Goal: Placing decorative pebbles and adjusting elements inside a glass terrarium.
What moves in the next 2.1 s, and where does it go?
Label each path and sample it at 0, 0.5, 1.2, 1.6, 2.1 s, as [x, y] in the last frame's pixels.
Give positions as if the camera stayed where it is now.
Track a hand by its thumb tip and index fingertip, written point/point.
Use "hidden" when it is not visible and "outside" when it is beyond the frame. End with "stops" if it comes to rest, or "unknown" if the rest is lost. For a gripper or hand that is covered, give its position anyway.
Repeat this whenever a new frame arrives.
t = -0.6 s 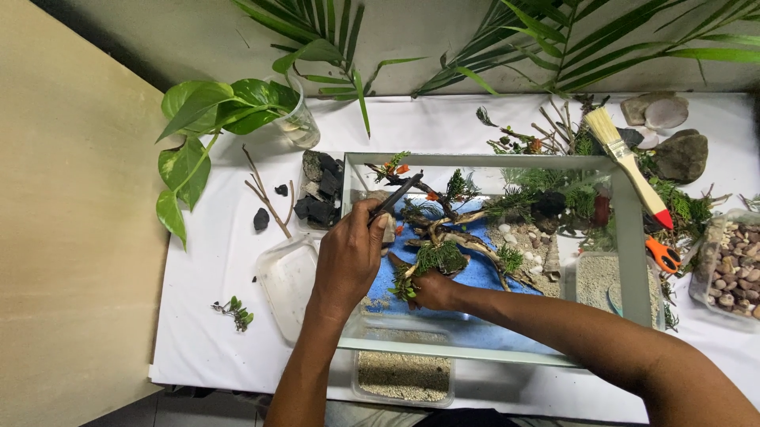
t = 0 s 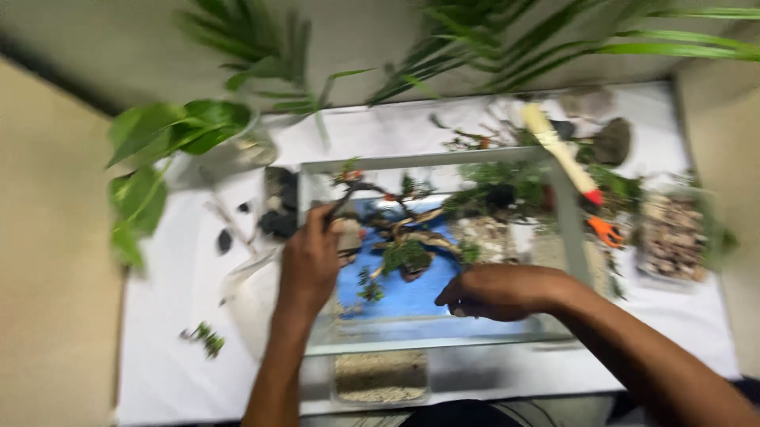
black tweezers: [341, 203] [317, 196] [310, 193] [319, 199] [331, 194]
left hand: [336, 224]/[331, 212] [325, 220]/[312, 206] [321, 218]/[307, 207] [328, 227]/[318, 211] [335, 223]/[329, 211]
right hand: [455, 310]/[449, 315] [741, 250]/[724, 233] [683, 274]/[701, 268] [701, 272]/[703, 272] [584, 260]/[573, 237]

